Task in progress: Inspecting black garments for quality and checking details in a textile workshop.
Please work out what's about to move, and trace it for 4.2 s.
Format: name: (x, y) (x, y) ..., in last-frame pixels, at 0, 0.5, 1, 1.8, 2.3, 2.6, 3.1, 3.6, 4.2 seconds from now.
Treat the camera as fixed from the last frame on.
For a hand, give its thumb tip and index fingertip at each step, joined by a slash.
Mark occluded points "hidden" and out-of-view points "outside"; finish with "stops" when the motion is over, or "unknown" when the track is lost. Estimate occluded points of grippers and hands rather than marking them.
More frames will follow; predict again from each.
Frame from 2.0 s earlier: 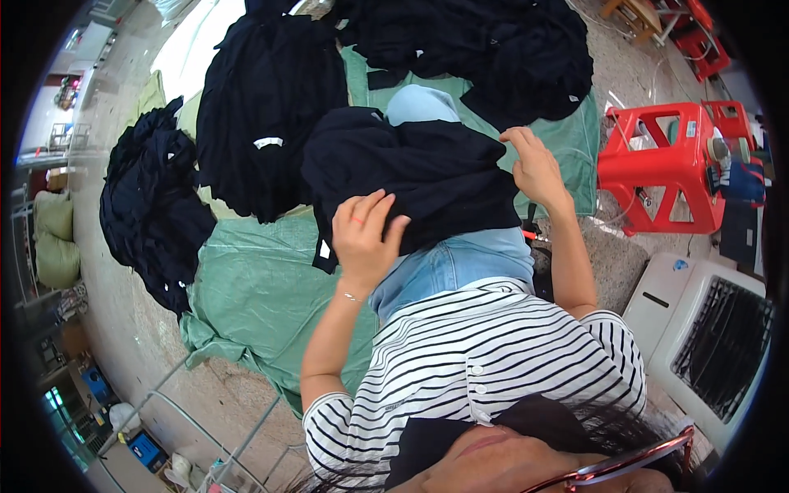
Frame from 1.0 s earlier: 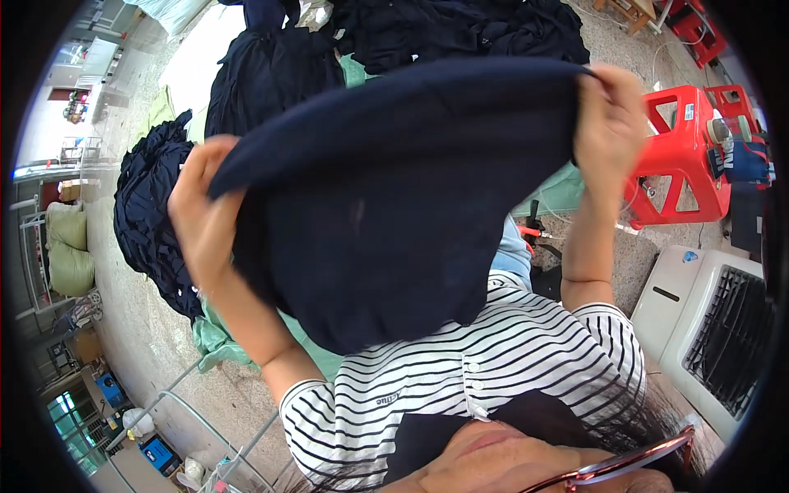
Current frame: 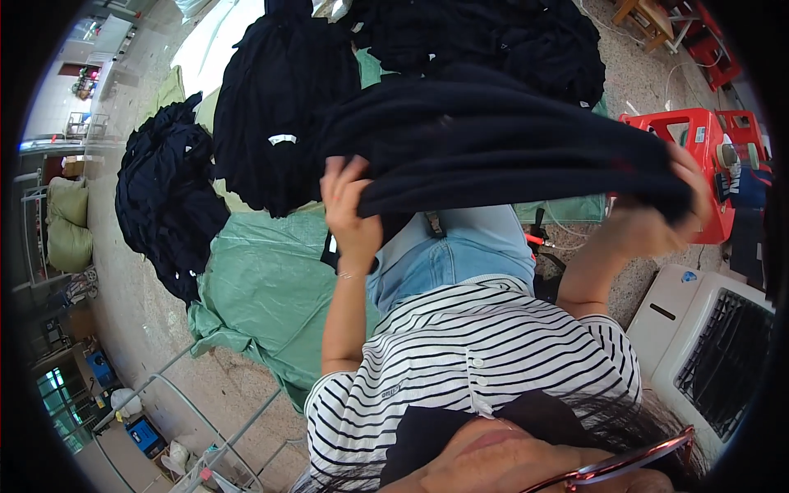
black buttoned garment: (475, 145) (381, 162) (400, 128) (388, 131) (387, 130) (389, 153) (391, 157) stops
left hand: (373, 191)/(371, 178) (270, 143)/(244, 130) (404, 152)/(404, 147) (406, 149)/(400, 151) (403, 152)/(396, 152) (421, 187)/(420, 192) (421, 202)/(424, 211) (426, 217)/(422, 209) (418, 213)/(420, 216)
right hand: (665, 173)/(680, 164) (548, 81)/(538, 64) (458, 124)/(440, 108) (434, 109)/(426, 99) (428, 185)/(432, 178) (436, 211)/(435, 199) (435, 211)/(436, 201) (437, 210)/(438, 203) (424, 205)/(425, 211)

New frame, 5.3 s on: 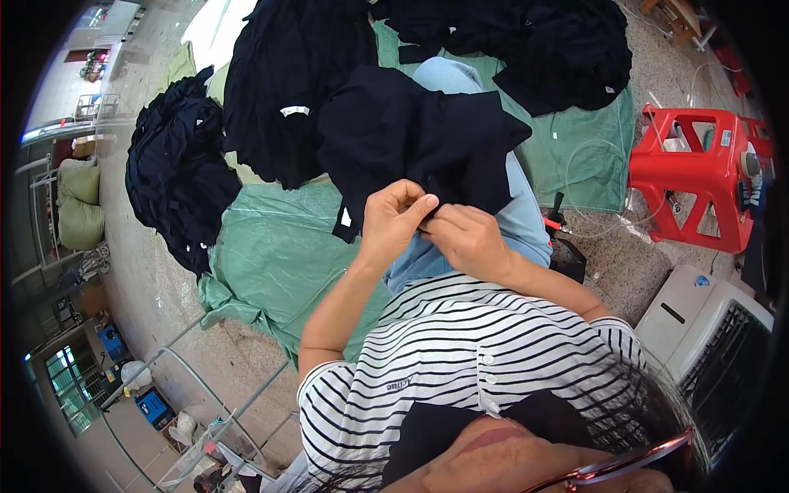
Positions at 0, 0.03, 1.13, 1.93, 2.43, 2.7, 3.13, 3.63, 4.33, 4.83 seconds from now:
black buttoned garment: (413, 142) (412, 142) (403, 132) (409, 126) (400, 111) (411, 119) (410, 119) (409, 124) (411, 127) (412, 130)
left hand: (435, 197)/(428, 210) (433, 194)/(428, 206) (460, 165)/(460, 164) (457, 152)/(464, 164) (442, 126)/(440, 128) (468, 155)/(465, 161) (449, 150)/(450, 157) (450, 162)/(454, 168) (457, 185)/(455, 177) (452, 184)/(453, 186)
right hand: (431, 240)/(430, 234) (432, 236)/(429, 229) (496, 116)/(483, 117) (500, 109)/(490, 105) (457, 197)/(465, 182) (476, 186)/(481, 174) (468, 199)/(468, 189) (469, 180)/(470, 169) (471, 185)/(470, 173) (462, 173)/(463, 176)

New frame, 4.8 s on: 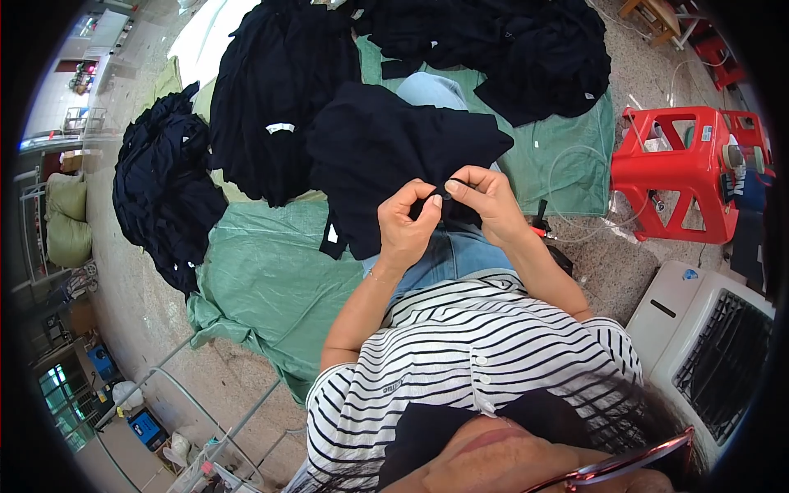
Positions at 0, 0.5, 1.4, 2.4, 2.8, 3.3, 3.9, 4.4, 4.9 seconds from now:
left hand: (437, 197)/(438, 199) (450, 197)/(432, 219) (419, 164)/(433, 164) (443, 192)/(443, 197) (442, 196)/(433, 197) (445, 216)/(436, 208) (439, 218)/(435, 213) (424, 196)/(429, 199) (434, 202)/(434, 207)
right hand: (446, 186)/(447, 189) (430, 238)/(432, 227) (457, 201)/(457, 193) (458, 207)/(460, 196) (454, 208)/(458, 195) (455, 213)/(456, 201) (445, 212)/(448, 208) (447, 212)/(447, 207) (453, 216)/(451, 204)

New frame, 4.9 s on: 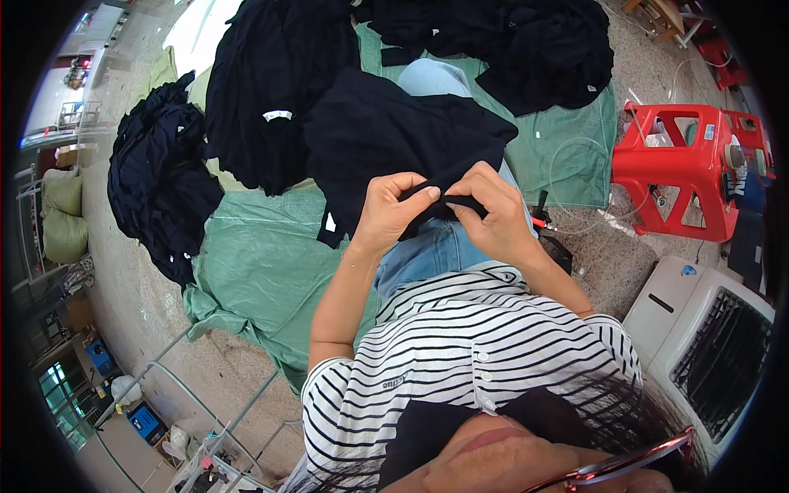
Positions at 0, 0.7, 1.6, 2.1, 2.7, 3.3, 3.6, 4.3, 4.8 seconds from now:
black buttoned garment: (397, 138) (398, 140) (402, 137) (442, 179) (86, 163) hidden hidden hidden hidden
black buttoned garment: hidden hidden hidden hidden (354, 157) (397, 138) (424, 133) (424, 189) (454, 179)
left hand: (437, 190)/(437, 196) (443, 201)/(438, 195) (435, 191)/(436, 195) (442, 243)/(443, 176) unknown
right hand: (457, 205)/(455, 193) (454, 207)/(453, 193) (441, 185)/(445, 194) (653, 291)/(650, 293) (471, 123)/(456, 97) (494, 145)/(491, 120) (564, 115)/(569, 106) (553, 113)/(555, 104) (496, 125)/(482, 115)

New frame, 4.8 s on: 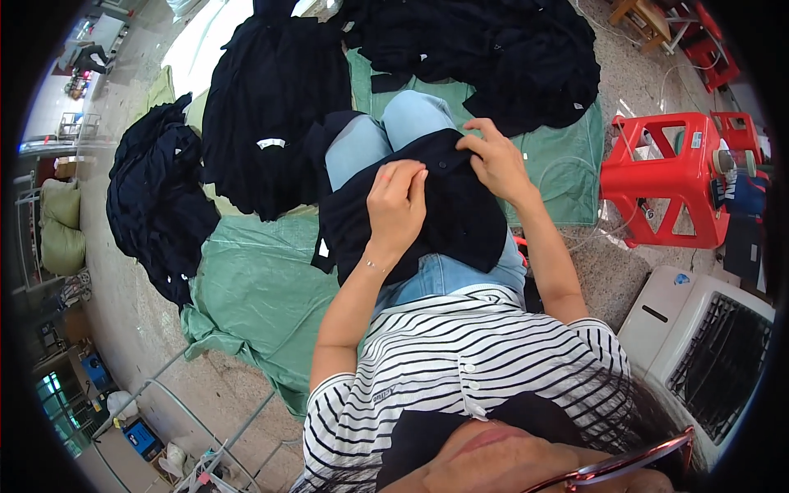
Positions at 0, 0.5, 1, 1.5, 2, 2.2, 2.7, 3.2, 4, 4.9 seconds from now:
black buttoned garment: (438, 210) (421, 209) (421, 220) (418, 227) stops
left hand: (421, 173)/(419, 168) (423, 145)/(424, 154) (420, 172)/(419, 177) (423, 193)/(420, 197) (426, 210)/(419, 202) (414, 198)/(420, 204) (418, 198)/(419, 206) (421, 209)/(413, 209) (417, 202)/(419, 210) (425, 191)/(425, 197)
right hand: (480, 153)/(466, 144) (442, 159)/(454, 147) (434, 190)/(438, 183) (432, 201)/(433, 192) (437, 202)/(438, 196) (432, 206)/(435, 200) (432, 213)/(433, 203) (433, 212)/(429, 203) (425, 212)/(425, 210) (442, 224)/(445, 214)

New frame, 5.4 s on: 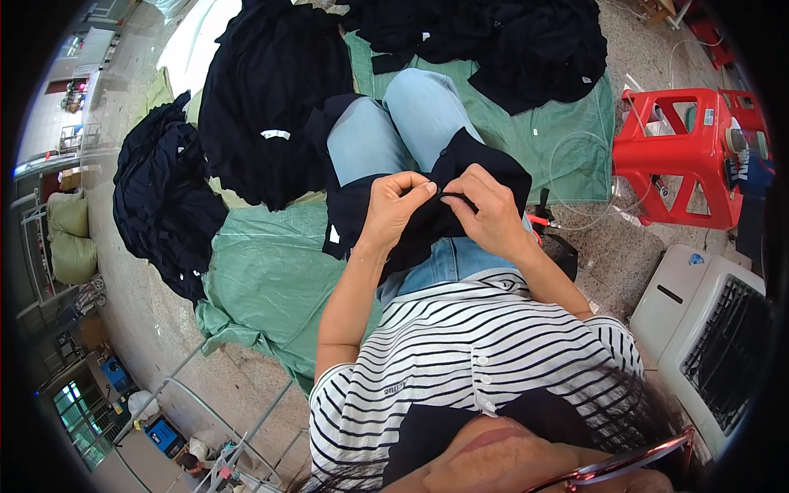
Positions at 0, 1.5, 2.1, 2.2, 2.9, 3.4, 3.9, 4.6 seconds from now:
left hand: (432, 185)/(434, 192) (434, 191)/(434, 196) (422, 159)/(431, 161) (418, 159)/(425, 159) (443, 194)/(441, 196) (439, 199)/(437, 199) (439, 208)/(438, 203) (443, 214)/(441, 211)
right hand: (450, 198)/(455, 190) (441, 192)/(441, 197) (449, 214)/(454, 201) (454, 214)/(457, 202) stops

